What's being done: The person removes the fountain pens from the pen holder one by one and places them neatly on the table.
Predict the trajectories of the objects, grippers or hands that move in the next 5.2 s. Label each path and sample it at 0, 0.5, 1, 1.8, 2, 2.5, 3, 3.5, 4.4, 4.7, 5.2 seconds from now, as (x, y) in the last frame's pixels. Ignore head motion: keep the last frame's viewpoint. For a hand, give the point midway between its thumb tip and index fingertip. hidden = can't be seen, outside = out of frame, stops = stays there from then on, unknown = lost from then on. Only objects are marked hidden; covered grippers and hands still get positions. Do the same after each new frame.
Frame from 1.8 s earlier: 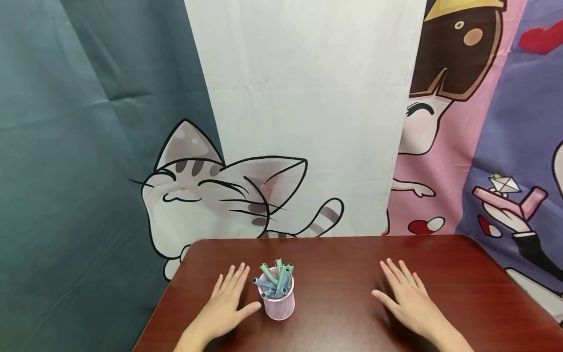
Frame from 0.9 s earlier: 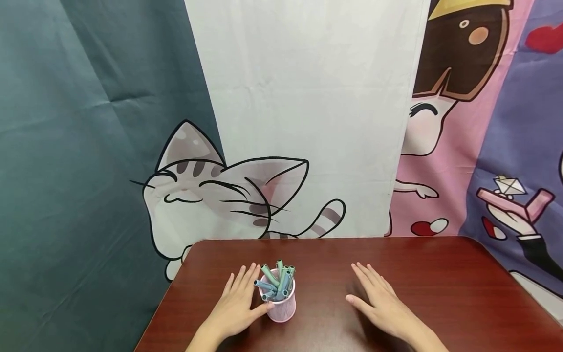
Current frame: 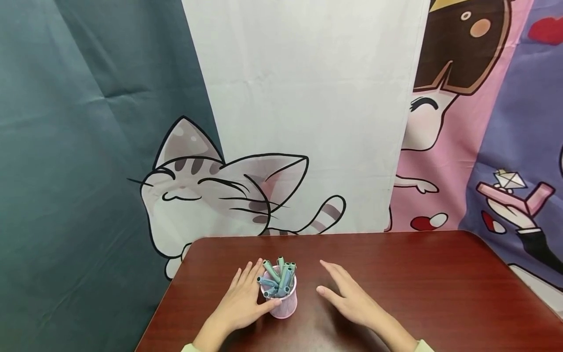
blue fountain pen: (281, 294) (281, 294) (281, 294) (281, 294) (281, 294) (280, 291) (287, 284) (302, 285) (315, 296) stops
right hand: (318, 276) (305, 283) (294, 291) (283, 295) (283, 295) (283, 287) (293, 272) (307, 269) (315, 271) stops

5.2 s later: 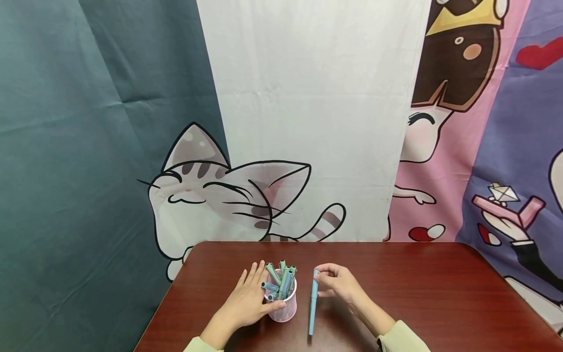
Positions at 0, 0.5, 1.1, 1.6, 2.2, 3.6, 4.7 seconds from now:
right hand: (315, 275) (309, 281) (308, 287) (307, 289) (307, 289) (310, 288) (312, 278)

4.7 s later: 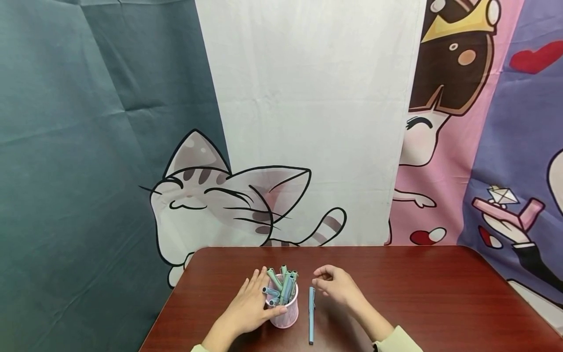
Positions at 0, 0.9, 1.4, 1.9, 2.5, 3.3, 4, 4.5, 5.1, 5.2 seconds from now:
blue fountain pen: (289, 291) (289, 291) (289, 291) (289, 291) (287, 292) (286, 295) (286, 292) (291, 283) (298, 275) (301, 276)
right hand: (313, 282) (300, 283) (295, 285) (292, 284) (289, 283) (286, 288) (286, 281) (291, 268) (301, 258) (304, 257)

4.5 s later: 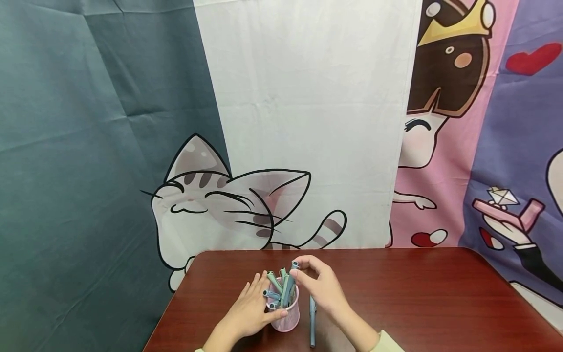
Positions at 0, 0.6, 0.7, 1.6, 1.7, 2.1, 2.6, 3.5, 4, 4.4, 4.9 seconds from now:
blue fountain pen: (291, 286) (298, 277) (301, 278) (321, 292) (323, 293) (328, 299) (329, 306) (329, 313) stops
right hand: (291, 270) (301, 259) (304, 259) (320, 265) (322, 266) (325, 272) (327, 281) (327, 290) (327, 293) stops

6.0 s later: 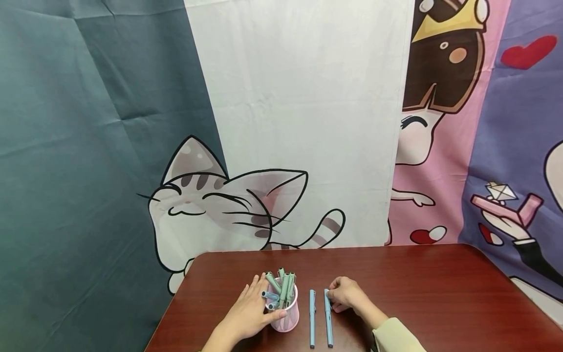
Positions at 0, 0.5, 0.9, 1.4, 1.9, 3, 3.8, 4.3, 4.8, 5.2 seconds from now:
right hand: (329, 295) (326, 287) (319, 285) (309, 286) (299, 289) (275, 297) (266, 298) stops

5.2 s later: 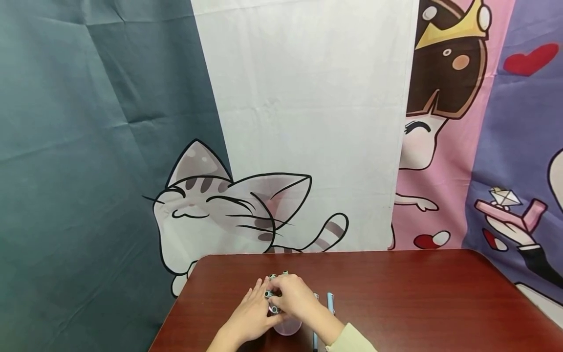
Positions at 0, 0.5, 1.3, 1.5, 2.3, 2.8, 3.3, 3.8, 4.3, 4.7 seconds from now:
blue fountain pen: (276, 299) (275, 297) (277, 286) (279, 285) (291, 285) (306, 288) (316, 293) (326, 296) (337, 301) (344, 303)
right hand: (267, 301) (268, 291) (274, 273) (276, 272) (293, 266) (306, 268) (316, 269) (325, 271) (335, 273) (341, 276)

